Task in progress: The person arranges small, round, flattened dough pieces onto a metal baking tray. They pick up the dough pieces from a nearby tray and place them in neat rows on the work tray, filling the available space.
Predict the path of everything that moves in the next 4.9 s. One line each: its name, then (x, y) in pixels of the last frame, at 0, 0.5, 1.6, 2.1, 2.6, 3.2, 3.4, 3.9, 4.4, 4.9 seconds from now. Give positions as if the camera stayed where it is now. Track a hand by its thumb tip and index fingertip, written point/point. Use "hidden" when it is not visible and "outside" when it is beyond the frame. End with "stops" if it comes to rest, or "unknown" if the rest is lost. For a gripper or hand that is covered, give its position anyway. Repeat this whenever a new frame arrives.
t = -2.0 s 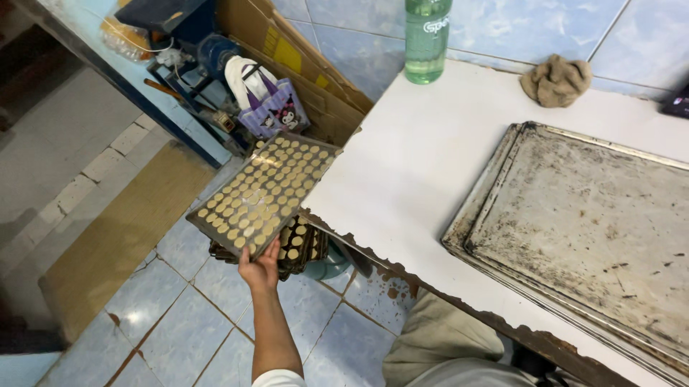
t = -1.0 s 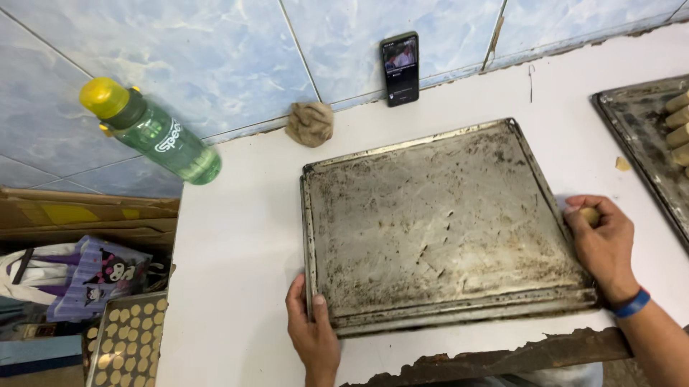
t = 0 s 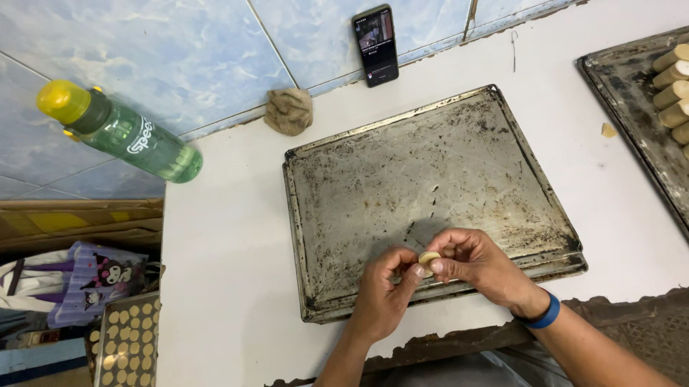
round dough disc: hidden hidden (320, 277) (323, 284) (327, 291) stops
round dough disc: (428, 260) (408, 259) (363, 261) (367, 267) (367, 275) (365, 287) stops
round dough disc: hidden hidden hidden hidden hidden hidden hidden hidden (421, 232) (392, 255)
left hand: (424, 266)/(423, 266) (409, 270)/(406, 268) (319, 288)/(311, 281) (350, 285)/(338, 268) (300, 239)/(292, 222) (284, 199)/(278, 191) (287, 200)/(282, 190) (283, 201)/(278, 192) (403, 238)/(397, 231) (390, 262)/(388, 264)
right hand: (434, 266)/(427, 257) (417, 264)/(415, 261) (372, 262)/(366, 264) (375, 278)/(372, 256) (379, 301)/(365, 280) (597, 102)/(610, 63) (664, 82)/outside (640, 81)/(631, 58) (426, 232)/(412, 221) (400, 267)/(401, 267)

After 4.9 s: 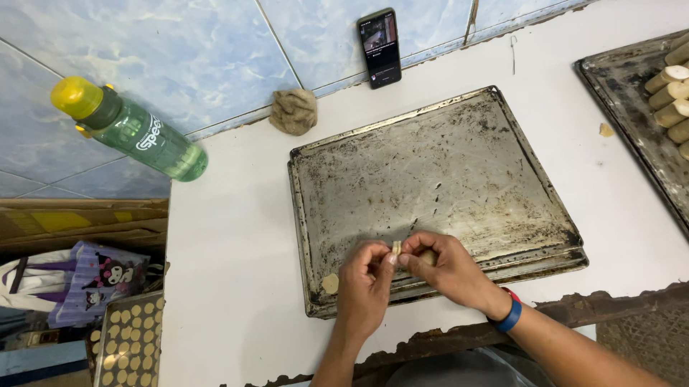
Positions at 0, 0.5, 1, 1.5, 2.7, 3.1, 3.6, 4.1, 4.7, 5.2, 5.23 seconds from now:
round dough disc: (396, 249) (409, 266) (420, 257) (425, 268) hidden hidden hidden hidden hidden hidden hidden
round dough disc: hidden hidden hidden hidden (446, 250) (457, 250) (465, 259) (470, 264) (490, 249) (523, 242) (523, 242)
left hand: (394, 256)/(392, 258) (390, 268)/(387, 268) (390, 267)/(378, 270) (415, 276)/(411, 272) (443, 250)/(439, 252) (462, 264)/(447, 253) (461, 266)/(457, 267) (455, 258)/(448, 260) (435, 242)/(430, 242) (425, 223)/(420, 224) (426, 223)/(421, 224)
right hand: (404, 261)/(404, 262) (420, 266)/(416, 266) (427, 262)/(426, 263) (431, 274)/(435, 272) (467, 247)/(449, 239) (468, 255)/(465, 262) (468, 269)/(470, 270) (481, 267)/(476, 268) (504, 250)/(495, 253) (535, 247)/(529, 248) (534, 247)/(529, 249)

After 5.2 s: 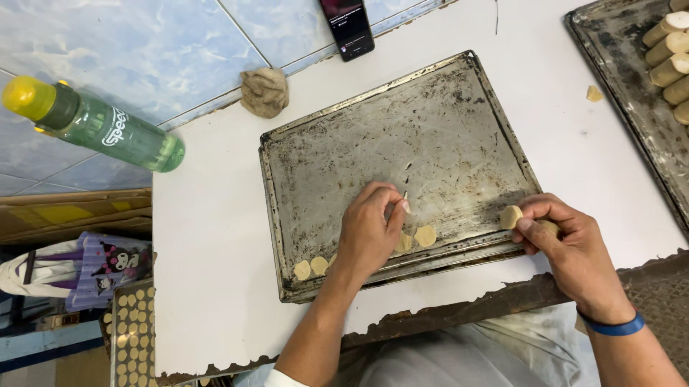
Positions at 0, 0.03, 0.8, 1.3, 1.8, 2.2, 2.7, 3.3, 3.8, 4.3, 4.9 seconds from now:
round dough disc: (510, 217) (510, 217) (491, 221) (487, 222) (486, 222) (486, 223) (485, 222) (486, 222) (496, 219) (490, 227) (500, 227)
left hand: (403, 203)/(399, 204) (404, 204)/(400, 204) (409, 208)/(406, 209) (413, 210)/(410, 211) (415, 213)/(411, 215) (417, 213)/(414, 214) (418, 214)/(415, 215) (421, 213)/(417, 215) (440, 214)/(437, 213) (483, 234)/(480, 231) (492, 232)/(488, 227)
right hand: (522, 223)/(517, 224) (521, 223)/(516, 224) (501, 226)/(498, 230) (496, 226)/(493, 231) (494, 226)/(491, 230) (495, 225)/(492, 230) (495, 224)/(492, 229) (496, 224)/(492, 230) (506, 221)/(500, 225) (499, 228)/(501, 229) (507, 229)/(505, 227)

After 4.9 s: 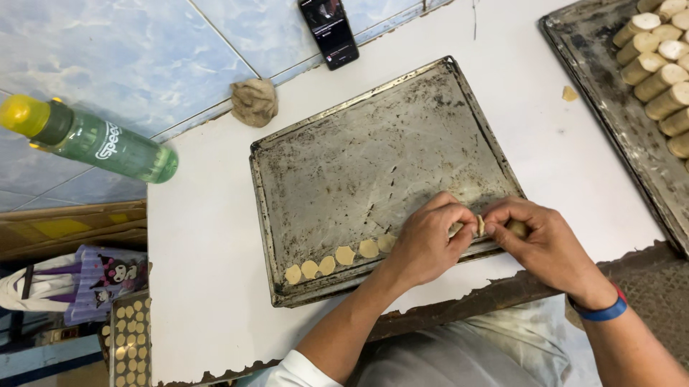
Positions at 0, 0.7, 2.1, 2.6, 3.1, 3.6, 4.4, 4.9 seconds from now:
round dough disc: (480, 226) (476, 210) stops
round dough disc: hidden hidden hidden hidden (342, 182) (351, 182) (353, 191) (328, 211)
left hand: (473, 231)/(469, 226) (477, 214)/(468, 212) (450, 215)/(456, 207) (454, 223)/(436, 205) (345, 184)/(350, 185) (354, 192)/(355, 193) (349, 191)/(351, 198) (332, 215)/(332, 218)
right hand: (488, 228)/(486, 226) (514, 211)/(515, 207) (516, 207)/(511, 203) (459, 198)/(452, 181) (359, 177)/(349, 173) (364, 186)/(361, 186) (367, 195)/(369, 198) (340, 214)/(343, 214)

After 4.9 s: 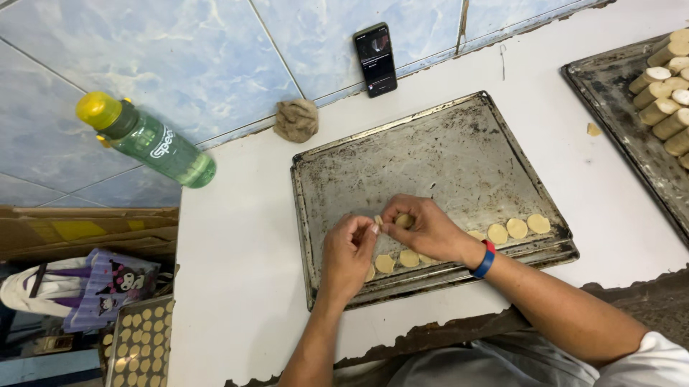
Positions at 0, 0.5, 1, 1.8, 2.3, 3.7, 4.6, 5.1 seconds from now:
round dough disc: (378, 221) (352, 240) (319, 258) hidden hidden (319, 264) stops
left hand: (376, 228)/(375, 231) (348, 239)/(351, 246) (308, 259)/(308, 262) (339, 254)/(332, 260) (346, 254)/(339, 259) (390, 235)/(389, 240) (359, 235)/(359, 239) (401, 241)/(396, 241)
right hand: (385, 227)/(388, 227) (361, 241)/(364, 240) (361, 239)/(363, 244) (356, 251)/(357, 252) (378, 239)/(380, 235) (398, 235)/(401, 236) (419, 220)/(414, 221) (413, 238)/(411, 238)

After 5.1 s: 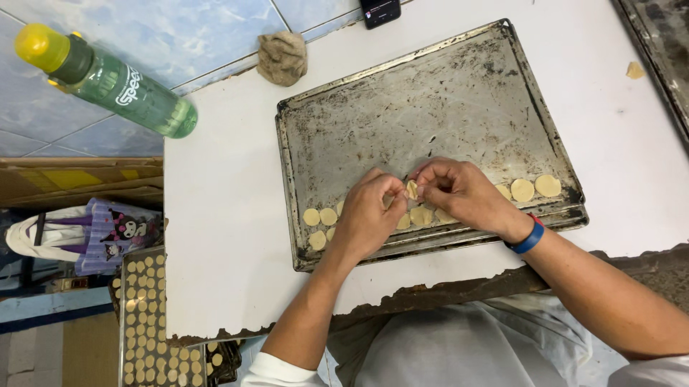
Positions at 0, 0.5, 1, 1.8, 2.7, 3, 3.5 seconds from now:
small stack of dough slices: hidden hidden hidden (513, 98) (464, 151) (489, 147) (490, 170)
left hand: (404, 196)/(399, 196) (322, 171)/(318, 167) (278, 182)/(273, 175) (389, 156)/(384, 148) (449, 161)/(446, 165) (432, 167)/(430, 170) (475, 175)/(469, 174)
right hand: (418, 193)/(417, 193) (490, 174)/(485, 159) outside (512, 94)/(499, 84) (466, 159)/(472, 163) (492, 146)/(494, 154) (500, 169)/(502, 179)

